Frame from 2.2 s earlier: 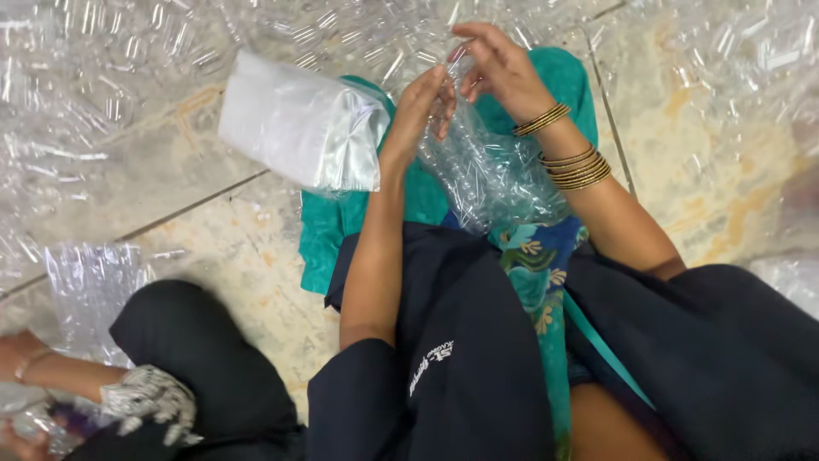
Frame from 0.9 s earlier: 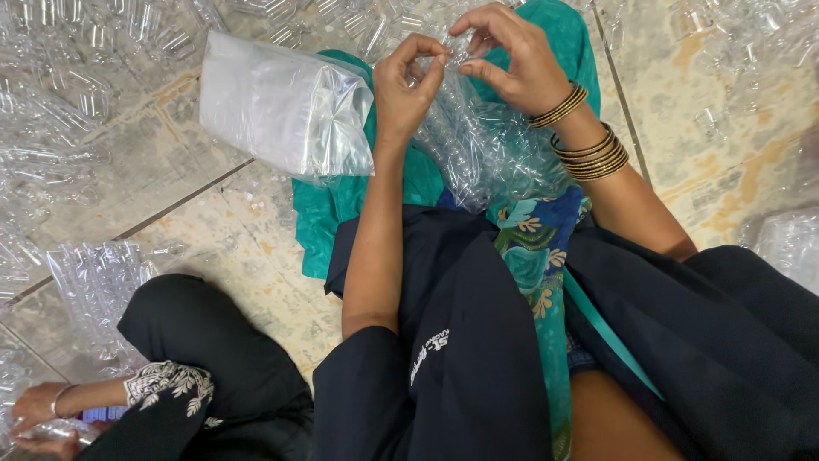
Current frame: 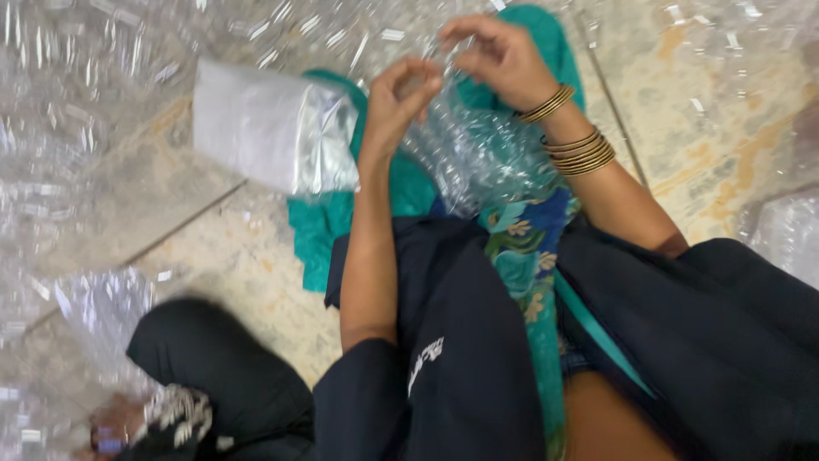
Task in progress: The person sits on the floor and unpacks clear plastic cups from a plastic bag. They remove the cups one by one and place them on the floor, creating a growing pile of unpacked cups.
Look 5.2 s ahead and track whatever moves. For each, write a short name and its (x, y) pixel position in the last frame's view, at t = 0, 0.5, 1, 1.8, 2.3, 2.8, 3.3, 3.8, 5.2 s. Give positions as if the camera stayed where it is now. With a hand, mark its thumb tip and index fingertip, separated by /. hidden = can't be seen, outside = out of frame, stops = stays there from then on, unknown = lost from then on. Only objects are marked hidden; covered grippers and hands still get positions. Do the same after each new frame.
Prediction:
stack of clear plastic cups: (438, 67) (437, 87) (442, 84) (397, 71) (414, 82) (390, 92) (387, 79) (405, 92) (378, 87)
left hand: (435, 82)/(434, 78) (437, 99)/(429, 96) (417, 64)/(452, 104) (373, 52)/(401, 58) (390, 57)/(420, 80) (347, 52)/(403, 86) (351, 51)/(372, 22) (375, 47)/(419, 63) (323, 55)/(383, 65)
right hand: (456, 62)/(445, 33) (442, 101)/(431, 71) (455, 90)/(454, 63) (420, 33)/(413, 15) (438, 62)/(434, 40) unknown

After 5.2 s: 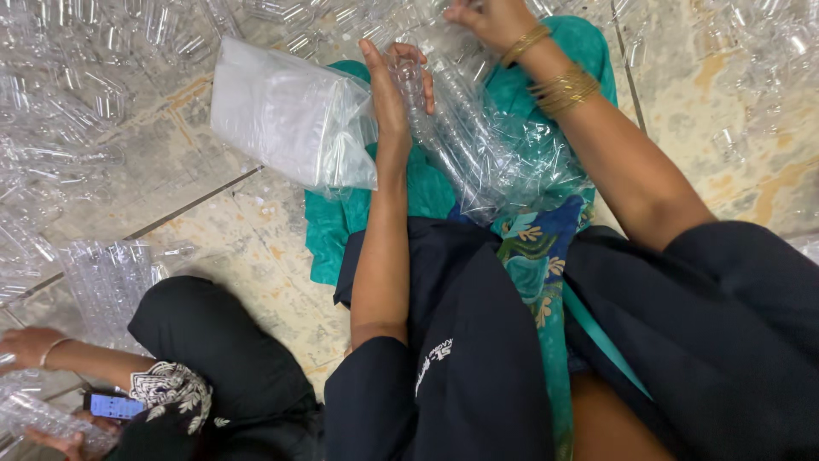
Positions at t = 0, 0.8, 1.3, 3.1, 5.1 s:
stack of clear plastic cups: (409, 83) (436, 76) (407, 67) (470, 56) (431, 50)
left hand: (358, 45)/(416, 61) (404, 46)/(443, 88) (365, 50)/(396, 29) (425, 54)/(449, 92) (393, 50)/(432, 82)
right hand: (447, 7)/(454, 7) (461, 38)/(452, 28) outside/(439, 23) (519, 11)/(525, 8) unknown

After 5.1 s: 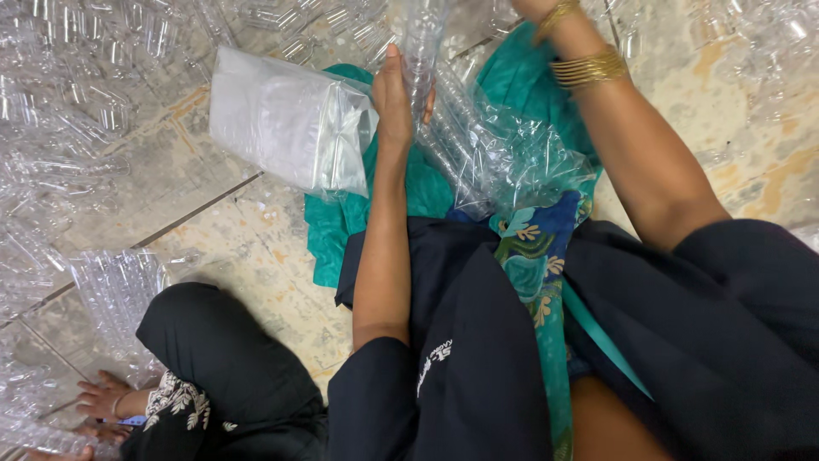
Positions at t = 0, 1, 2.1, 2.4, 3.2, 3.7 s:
clear plastic bag of stacked cups: (502, 154) (502, 154) (490, 143) (499, 141) (516, 142) (497, 154)
stack of clear plastic cups: (424, 49) (450, 75) (605, 178) (560, 136) (532, 107) hidden
left hand: (386, 50)/(426, 80) (396, 72)/(441, 86) (603, 119)/(594, 111) (644, 172)/(675, 143) (704, 178)/(711, 143) (606, 236)/(612, 232)

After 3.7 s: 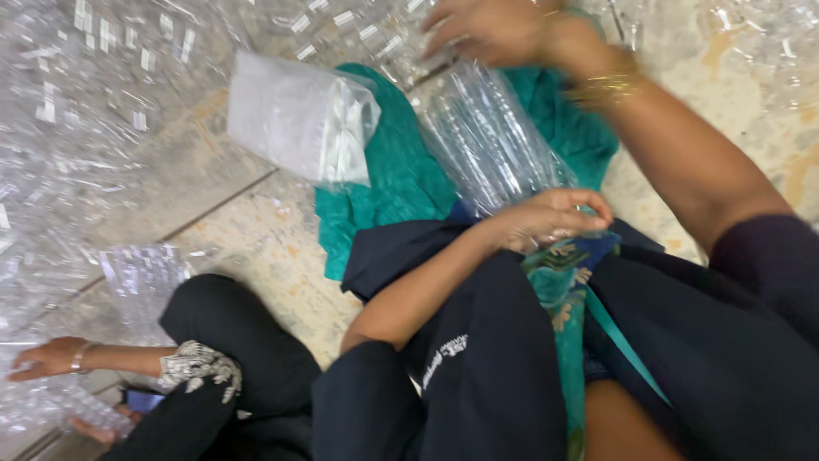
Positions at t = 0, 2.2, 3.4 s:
stack of clear plastic cups: hidden (439, 44) (465, 80)
left hand: (601, 224)/(608, 221) (427, 42)/(437, 27) (455, 68)/(481, 68)
right hand: (455, 65)/(419, 61) outside (483, 74)/(480, 68)

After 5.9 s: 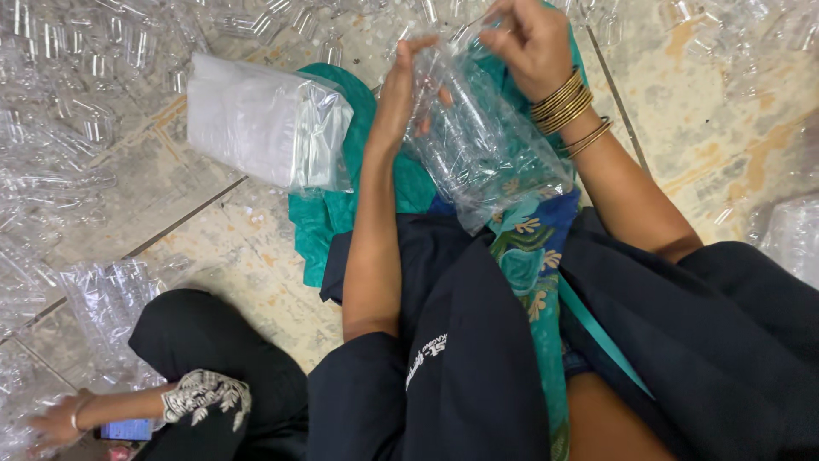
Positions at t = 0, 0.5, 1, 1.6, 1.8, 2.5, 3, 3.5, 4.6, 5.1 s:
stack of clear plastic cups: (431, 77) (411, 78) (420, 75) (429, 74) (425, 80) (422, 80) (421, 86) (432, 80) (440, 81) (432, 76)
left hand: (397, 44)/(441, 48) (376, 40)/(425, 73) (400, 47)/(411, 21) (412, 50)/(441, 41) (412, 47)/(448, 46) (410, 58)/(433, 44) (415, 59)/(445, 56) (426, 70)/(450, 58) (418, 63)/(437, 84) (406, 61)/(433, 73)

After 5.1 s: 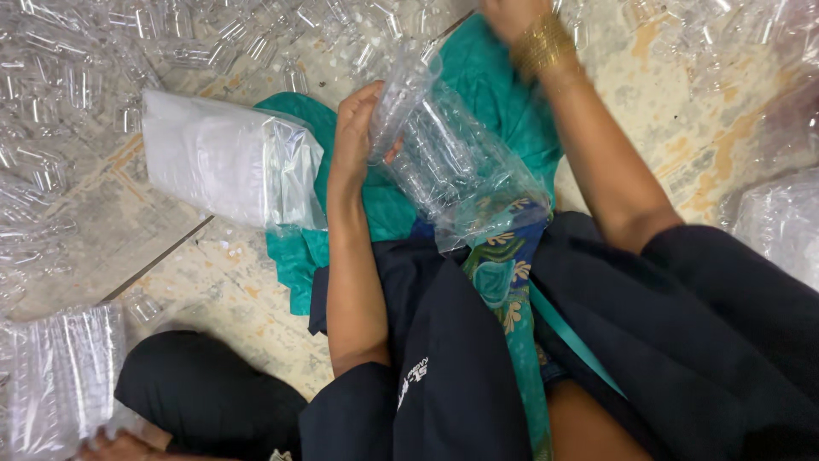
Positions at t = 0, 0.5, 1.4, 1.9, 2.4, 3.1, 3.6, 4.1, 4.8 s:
clear plastic bag of stacked cups: (463, 166) (463, 166) (463, 166) (463, 166) (463, 166) (431, 133) (463, 131) (461, 126) (449, 130)
stack of clear plastic cups: (401, 100) (389, 82) (353, 73) (386, 76) (463, 77) (563, 174) (493, 98) (477, 86) hidden
left hand: (373, 89)/(401, 96) (369, 85)/(379, 57) (336, 74)/(369, 75) (345, 74)/(392, 87) (460, 151)/(419, 92) (551, 115)/(551, 100) (631, 150)/(661, 118) (644, 129)/(684, 105) (615, 162)/(669, 137)

